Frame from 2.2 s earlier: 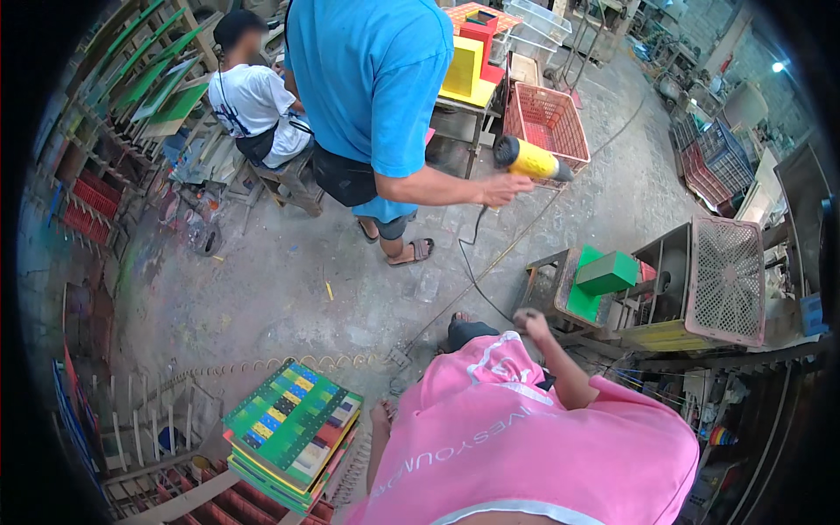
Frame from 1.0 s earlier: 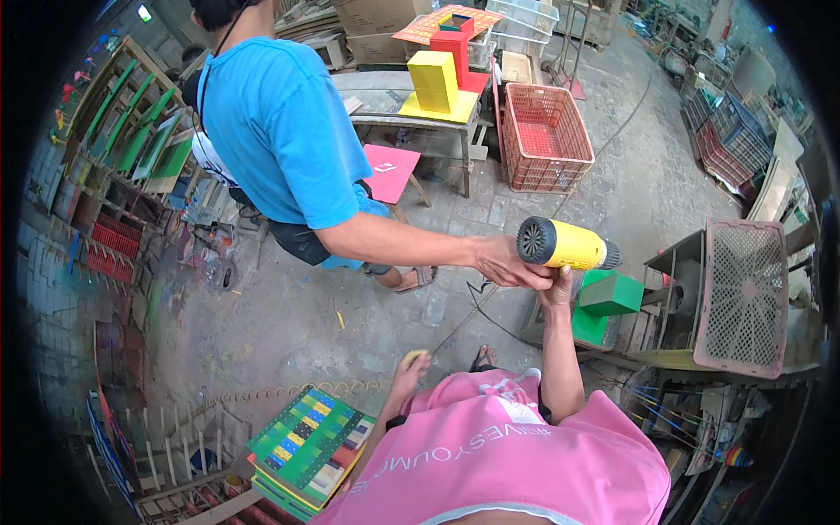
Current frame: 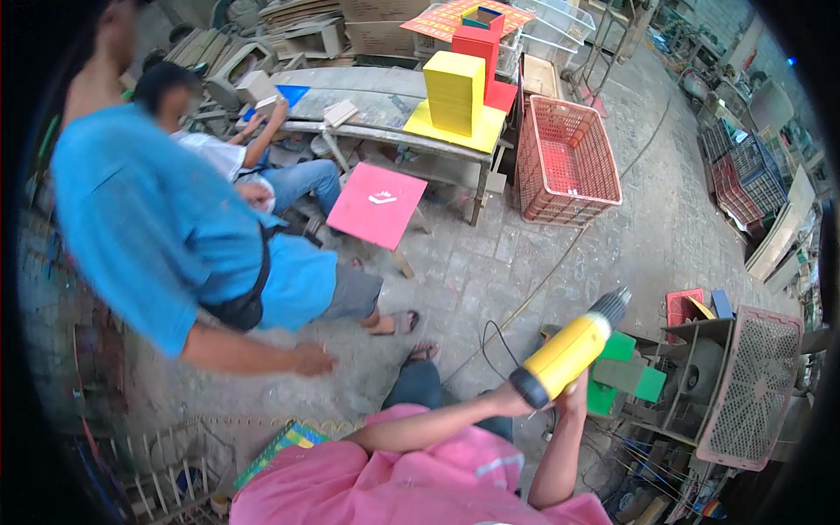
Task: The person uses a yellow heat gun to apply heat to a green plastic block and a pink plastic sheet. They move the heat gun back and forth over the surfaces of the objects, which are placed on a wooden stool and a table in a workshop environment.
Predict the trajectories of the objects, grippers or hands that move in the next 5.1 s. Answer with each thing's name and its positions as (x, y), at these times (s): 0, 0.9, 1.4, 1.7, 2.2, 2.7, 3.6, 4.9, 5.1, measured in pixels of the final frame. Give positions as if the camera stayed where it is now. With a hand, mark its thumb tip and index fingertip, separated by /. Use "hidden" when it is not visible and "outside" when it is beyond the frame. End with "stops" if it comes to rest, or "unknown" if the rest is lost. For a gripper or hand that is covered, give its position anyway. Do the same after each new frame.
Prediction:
yellow heat gun: (566, 354) (527, 302) (547, 346) (551, 400) (522, 439) (566, 466) (594, 468) (592, 463) (575, 460)
left hand: (552, 409)/(559, 374) (490, 343)/(499, 329) (507, 306)/(508, 304) (500, 302)/(502, 301) (493, 297)/(495, 298) (486, 293)/(485, 294) (478, 287)/(478, 287) (481, 298)/(481, 297) (480, 297)/(480, 297)
right hand: (569, 356)/(562, 338) (539, 334)/(545, 329) (553, 373)/(559, 371) (548, 419)/(554, 420) (513, 459)/(525, 464) (567, 464)/(576, 474) (601, 466)/(606, 467) (602, 458)/(608, 458) (582, 459)/(590, 457)

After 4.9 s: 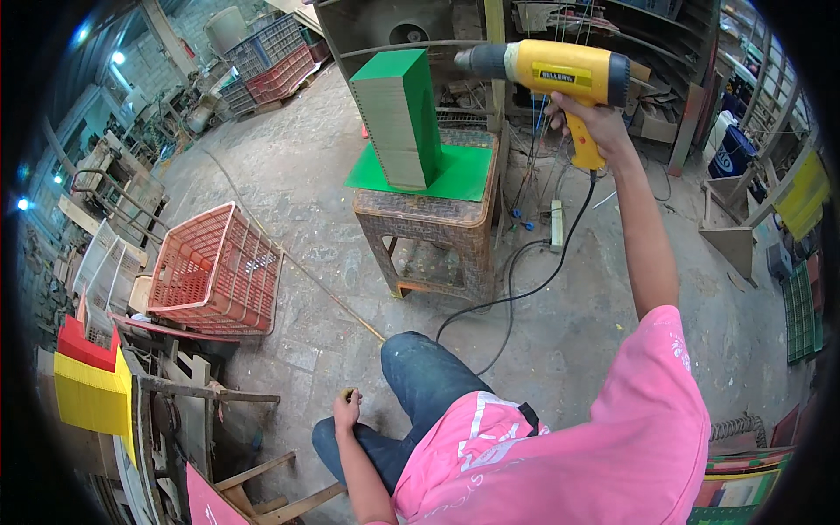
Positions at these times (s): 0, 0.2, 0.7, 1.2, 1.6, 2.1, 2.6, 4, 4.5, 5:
yellow heat gun: (560, 74) (571, 106) (549, 136) (542, 147) (539, 143) (544, 154) (572, 119) (443, 321) (285, 328) (197, 332)
left hand: (356, 391)/(357, 391) (355, 393)/(357, 392) (353, 394)/(355, 393) (356, 394)/(358, 394) (353, 395)/(355, 394) (472, 521)/(529, 470) (484, 524)/(547, 460) (480, 429)/(511, 422) outside outside
right hand: (554, 99)/(551, 92) (568, 135)/(560, 123) (553, 166)/(550, 152) (549, 171)/(549, 160) (547, 168)/(548, 159) (552, 178)/(548, 164) (572, 150)/(563, 134) (469, 309)/(438, 263) (281, 311)/(279, 299) (184, 331)/(207, 321)

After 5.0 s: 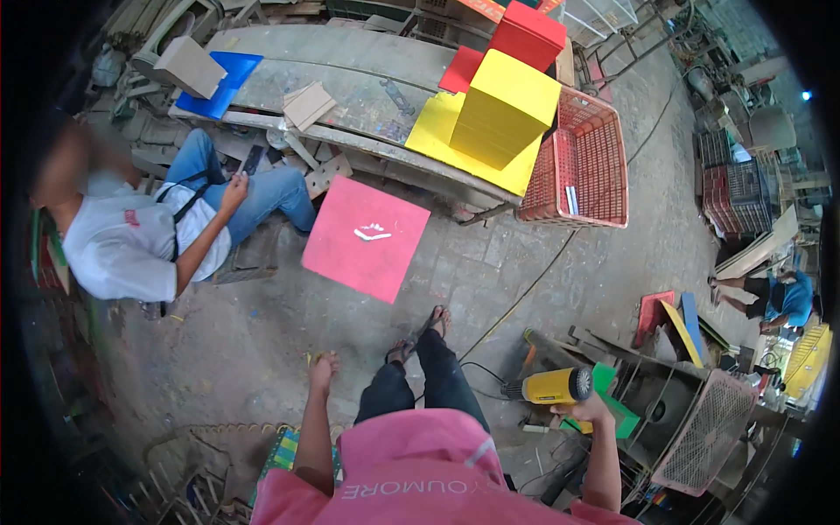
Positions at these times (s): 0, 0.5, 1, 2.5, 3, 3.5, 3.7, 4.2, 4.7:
yellow heat gun: (553, 387) (519, 353) (502, 364) (484, 358) (482, 343) (479, 323) (478, 323) (462, 331) (453, 329)
left hand: (331, 354)/(335, 356) (373, 368)/(346, 352) (360, 371)/(339, 359) (353, 352)/(341, 350) (352, 352)/(341, 350) (353, 353)/(342, 352) (354, 355)/(341, 353) (350, 361)/(339, 357) (350, 362)/(339, 358)
right hand: (553, 415)/(555, 398) (525, 373)/(526, 365) (514, 379)/(513, 375) (495, 373)/(493, 356) (490, 359)/(490, 345) (485, 344)/(488, 336) (482, 340)/(485, 335) (468, 346)/(469, 343) (455, 344)/(458, 340)

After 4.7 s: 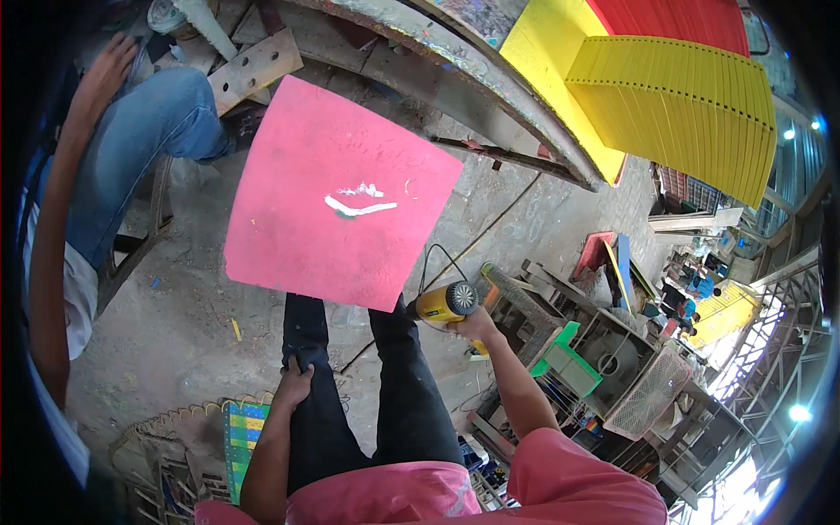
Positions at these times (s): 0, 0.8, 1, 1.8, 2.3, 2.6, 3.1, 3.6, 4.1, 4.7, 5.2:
yellow heat gun: (441, 304) (459, 301) (457, 309) (405, 325) (414, 322) (413, 329) (510, 359) (556, 365) (572, 354) (588, 334) (595, 325)
left hand: (312, 365)/(290, 353) (312, 361)/(289, 349) (312, 360)/(290, 348) (338, 366)/(309, 352) (347, 379)/(327, 362) (341, 369)/(325, 360) (342, 327)/(332, 327) (524, 227)/(507, 229) (634, 194)/(620, 195) (646, 269)/(638, 265) (634, 274)/(630, 267)
right hand: (448, 327)/(448, 318) (455, 321)/(466, 312) (451, 329)/(460, 319) (405, 350)/(410, 338) (407, 342)/(415, 334) (409, 351)/(418, 343) (500, 383)/(496, 376) (548, 379)/(543, 375) (575, 352)/(563, 358) (593, 329)/(586, 331) (606, 306)/(597, 316)

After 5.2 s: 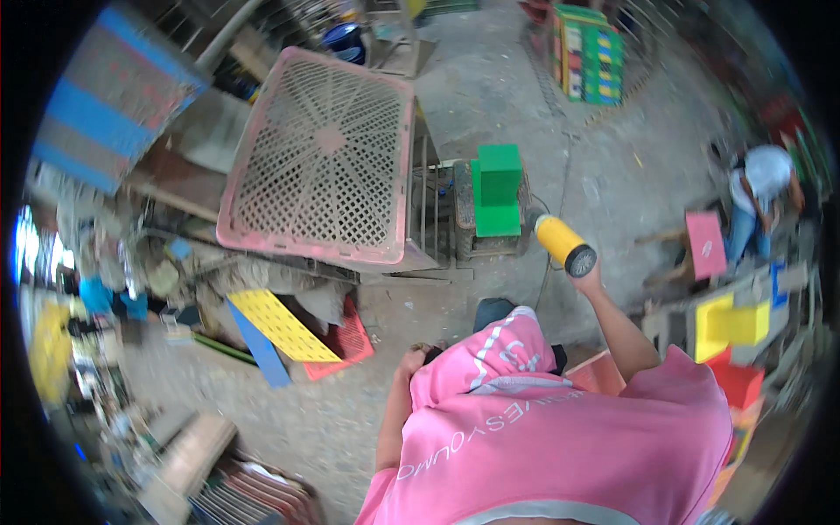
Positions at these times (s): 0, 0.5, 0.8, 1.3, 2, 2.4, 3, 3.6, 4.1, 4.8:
yellow heat gun: (560, 243) (498, 256) (552, 259) (535, 264) (520, 252) (513, 254) (519, 259) (537, 259) (509, 249) (509, 252)
left hand: (428, 342)/(432, 346) (436, 346)/(418, 322) (454, 328)/(432, 300) (463, 312)/(443, 286) unknown
right hand: (563, 269)/(576, 252) (492, 279)/(515, 268) (521, 265)/(534, 262) (515, 269)/(525, 268) (506, 264)/(521, 259) (505, 267)/(514, 262) (505, 272)/(518, 266) (516, 267)/(527, 264) (494, 263)/(509, 255) (495, 264)/(510, 257)

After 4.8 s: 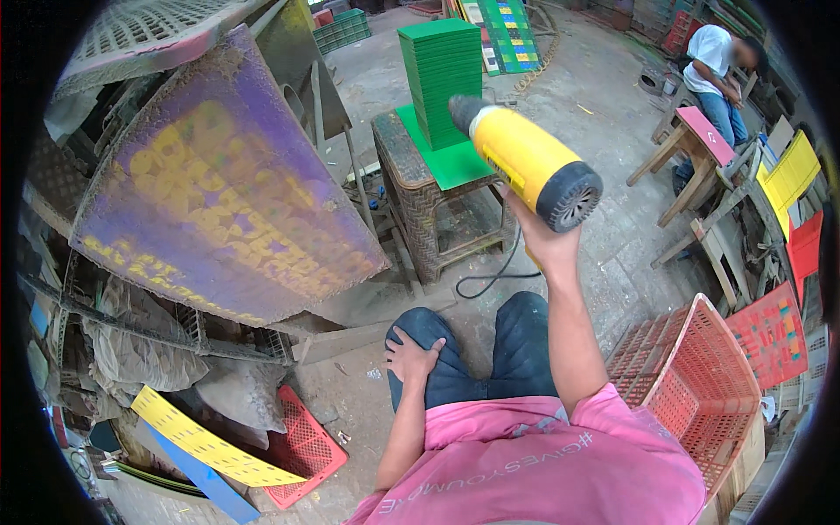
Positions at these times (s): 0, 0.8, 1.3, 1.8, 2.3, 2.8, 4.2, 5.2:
yellow heat gun: (524, 157) (590, 130) (568, 140) (544, 188) (572, 181) (550, 193) (505, 121) (543, 158)
left hand: (442, 343)/(392, 330) (443, 343)/(393, 329) (443, 343)/(395, 329) (443, 341)/(394, 328) (442, 342)/(393, 329) (435, 344)/(387, 332) (423, 343)/(376, 337) (427, 341)/(381, 332)
right hand: (505, 195)/(528, 172) (559, 163)/(573, 152) (550, 172)/(562, 160) (531, 222)/(547, 205) (551, 214)/(563, 204) (529, 222)/(546, 209) (501, 164)/(532, 131) (514, 191)/(538, 173)

